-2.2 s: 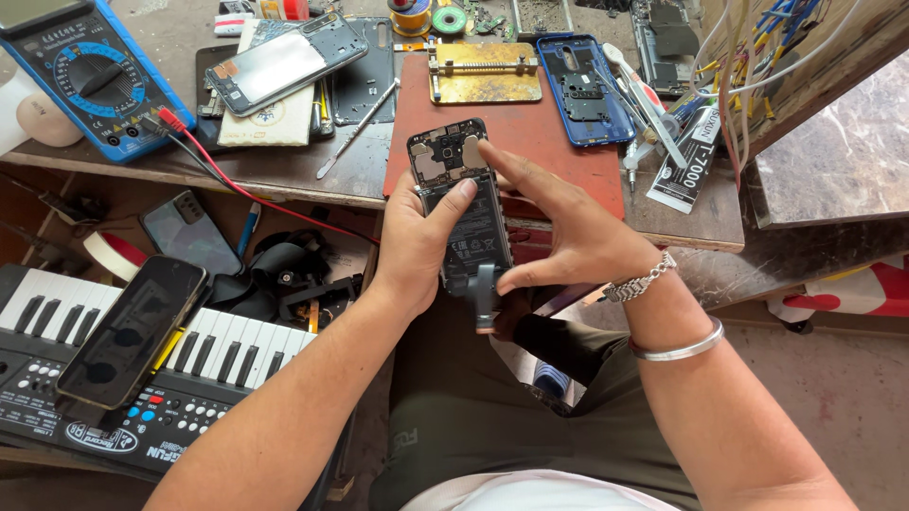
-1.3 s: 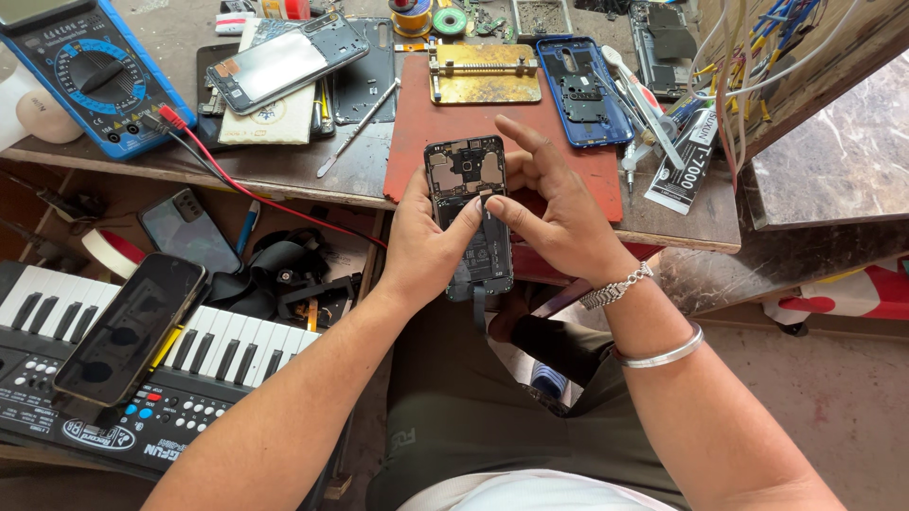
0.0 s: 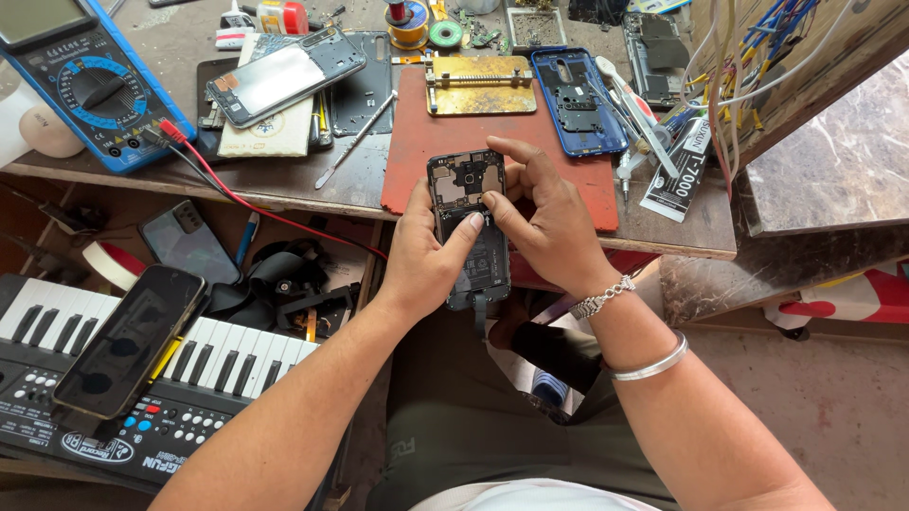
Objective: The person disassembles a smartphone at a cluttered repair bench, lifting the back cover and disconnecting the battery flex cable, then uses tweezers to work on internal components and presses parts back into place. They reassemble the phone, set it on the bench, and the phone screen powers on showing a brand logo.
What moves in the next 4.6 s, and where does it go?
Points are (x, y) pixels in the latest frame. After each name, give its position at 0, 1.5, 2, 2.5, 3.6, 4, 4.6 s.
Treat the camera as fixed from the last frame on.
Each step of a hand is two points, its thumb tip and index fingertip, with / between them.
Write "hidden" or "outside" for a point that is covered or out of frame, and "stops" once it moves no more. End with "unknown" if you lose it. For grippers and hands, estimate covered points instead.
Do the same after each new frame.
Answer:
black smartphone with back cover removed: (470, 230) (471, 230) (474, 231) (474, 218) (459, 200) (465, 204) (474, 212)
left hand: (478, 218)/(466, 183) (475, 223)/(465, 176) (480, 227)/(467, 179) (473, 216)/(467, 173) (441, 185)/(437, 145) (448, 186)/(450, 152) (457, 200)/(465, 155)
right hand: (489, 200)/(493, 141) (501, 187)/(491, 141) (482, 201)/(491, 146) (500, 193)/(510, 118) (543, 263)/(548, 248) (504, 290)/(540, 216) (469, 239)/(508, 151)

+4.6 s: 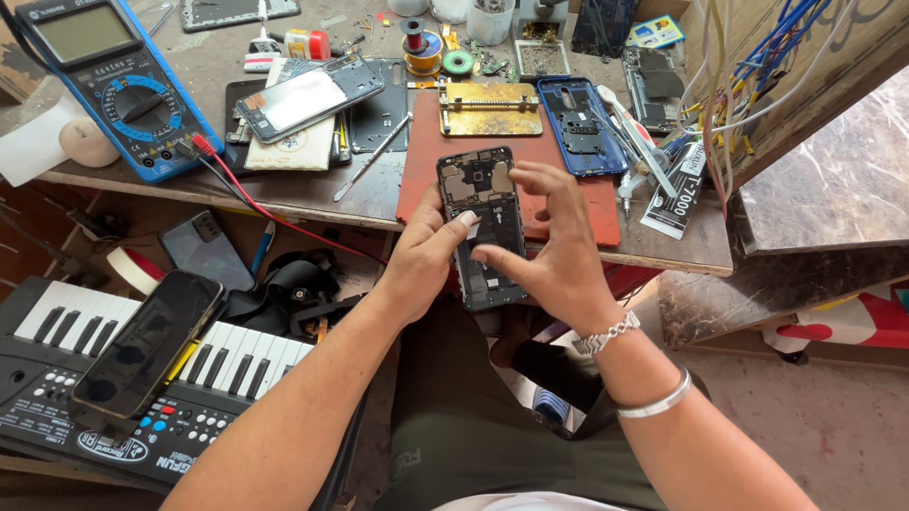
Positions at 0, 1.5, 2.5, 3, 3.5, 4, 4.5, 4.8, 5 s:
black smartphone with back cover removed: (484, 229) (489, 236) (489, 241) (487, 245) (483, 248) (481, 246) (490, 244) stops
left hand: (468, 217)/(477, 176) (460, 224)/(482, 176) (462, 210)/(487, 188) (471, 216)/(483, 178) (469, 222)/(460, 162) (469, 220)/(465, 171) (463, 225)/(469, 159) (474, 225)/(469, 157) (481, 234)/(469, 156)
right hand: (479, 254)/(518, 172) (473, 224)/(504, 147) (485, 248)/(492, 229) (487, 252)/(491, 236) (482, 258)/(487, 243) (481, 258)/(484, 243) (487, 241)/(487, 219) (494, 235)/(494, 223) (494, 234)/(494, 222)

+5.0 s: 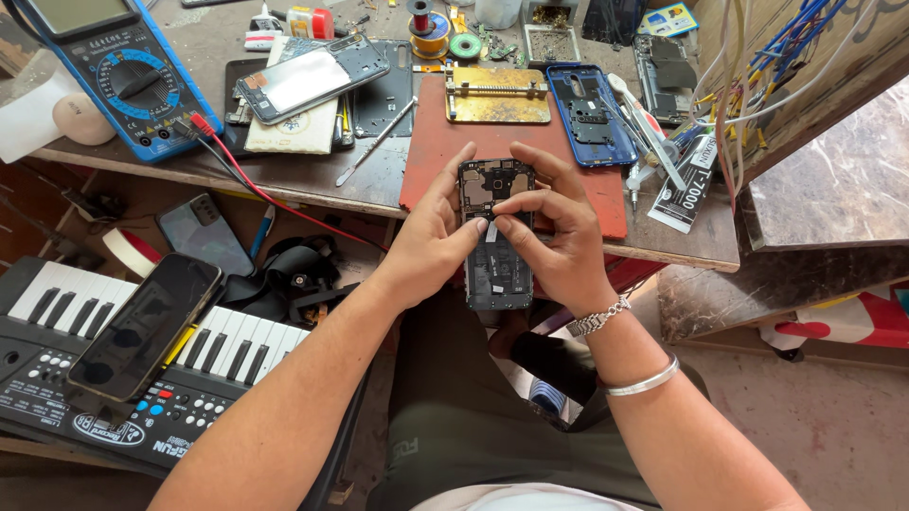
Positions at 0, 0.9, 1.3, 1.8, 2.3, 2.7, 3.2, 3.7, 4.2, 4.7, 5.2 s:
black smartphone with back cover removed: (497, 234) (498, 232) (499, 233) (502, 234) (507, 236) (507, 238) (513, 246) (512, 245) (514, 245) (516, 245) (499, 217)
left hand: (485, 224)/(474, 144) (479, 236)/(481, 146) (483, 244)/(484, 148) (482, 242)/(479, 146) (494, 246)/(483, 149) (497, 249)/(487, 151) (499, 242)/(494, 154) (498, 244)/(494, 156) (500, 249)/(495, 156) (503, 250)/(495, 158) (488, 216)/(471, 135)
right hand: (499, 224)/(499, 212) (486, 218)/(490, 203) (486, 219)/(518, 177) (486, 215)/(525, 145) (490, 215)/(511, 139) (488, 217)/(509, 144) (508, 206)/(516, 140) (499, 216)/(508, 151) (497, 215)/(508, 154) (496, 217)/(514, 146) (530, 187)/(528, 139)

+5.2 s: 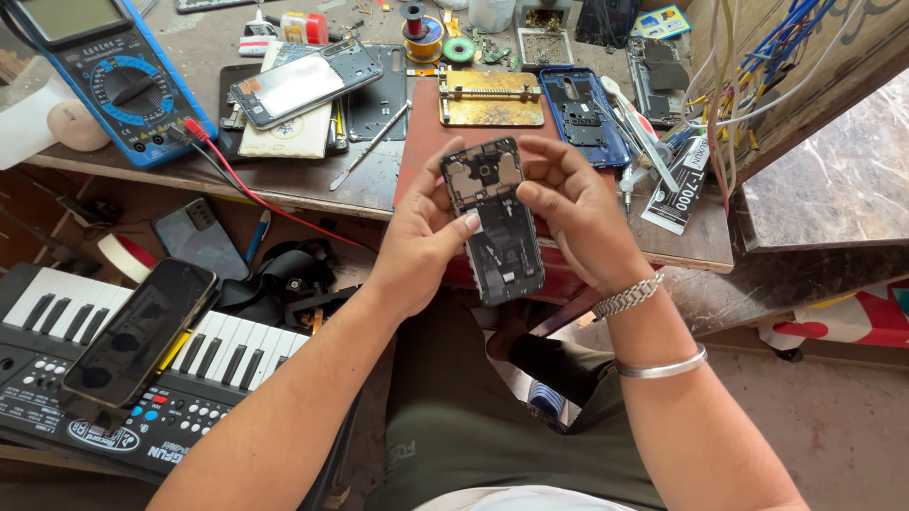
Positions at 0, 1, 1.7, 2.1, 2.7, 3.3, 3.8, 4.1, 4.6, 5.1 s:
black smartphone with back cover removed: (493, 221) (477, 212) (475, 218) (473, 220) (467, 212) (469, 167) (480, 129) (505, 133) stops
left hand: (481, 220)/(464, 139) (464, 200)/(442, 146) (471, 200)/(448, 157) (471, 202)/(442, 158) (457, 192)/(431, 154) (417, 161)/(403, 119) (462, 84)/(438, 72) (504, 91)/(468, 69) (510, 95)/(470, 74) (521, 100)/(478, 73)
right hand: (523, 191)/(522, 143) (500, 193)/(493, 182) (491, 196)/(486, 192) (482, 196)/(480, 189) (475, 212)/(491, 151) (479, 232)/(490, 148) (518, 181)/(511, 160) (545, 151)/(536, 142) (536, 144)/(524, 145) (543, 145)/(531, 150)

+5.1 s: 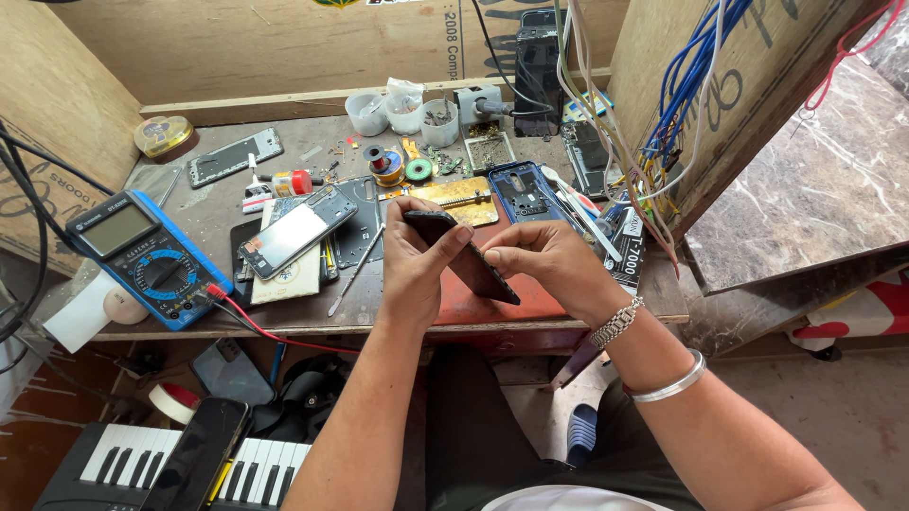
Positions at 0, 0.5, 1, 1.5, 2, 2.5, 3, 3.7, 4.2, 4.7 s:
left hand: (464, 230)/(427, 212) (467, 232)/(429, 211) (467, 234)/(429, 212) (468, 232)/(429, 212) (471, 232)/(434, 210) (472, 233)/(434, 211) (473, 235)/(435, 212) (474, 233)/(434, 210) (478, 234)/(438, 210) (494, 222)/(454, 196)
right hand: (493, 256)/(487, 258) (495, 255)/(488, 258) (494, 256)/(488, 259) (495, 256)/(489, 258) (497, 256)/(491, 257) (498, 258)/(492, 259) (499, 259)/(493, 260) (499, 257)/(492, 258) (502, 258)/(493, 255) (505, 272)/(503, 249)

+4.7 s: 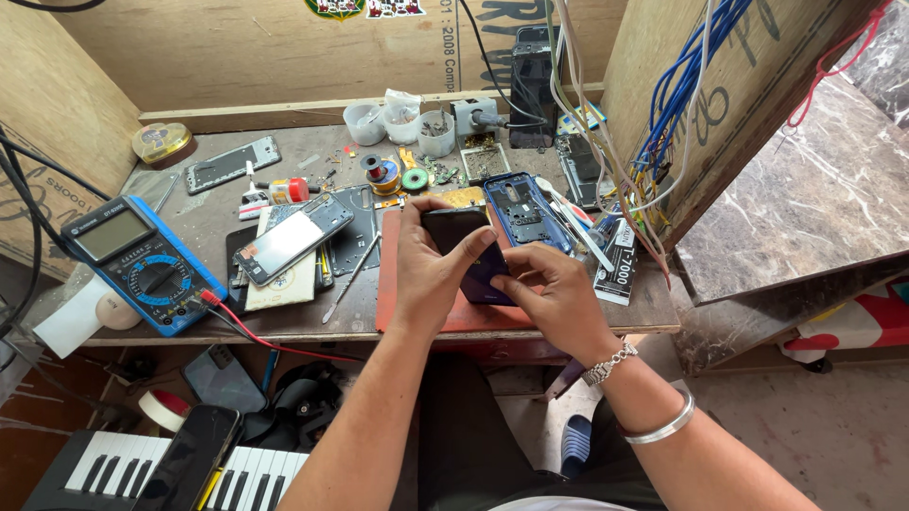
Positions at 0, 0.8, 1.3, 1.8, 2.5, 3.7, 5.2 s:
black smartphone with back cover removed: (472, 257) (626, 269) (710, 265) (682, 255) (679, 246) stops
left hand: (487, 233)/(448, 206) (498, 275)/(484, 249) (500, 263)/(493, 257) (505, 262)/(499, 256) (500, 263)/(493, 258) (504, 262)/(499, 259) (515, 261)/(509, 261)
right hand: (498, 282)/(497, 259) (635, 297)/(644, 279) (707, 286)/(720, 269) (677, 264)/(685, 244) (676, 253)/(684, 233) (690, 365)/(662, 373) (584, 407)/(578, 410)

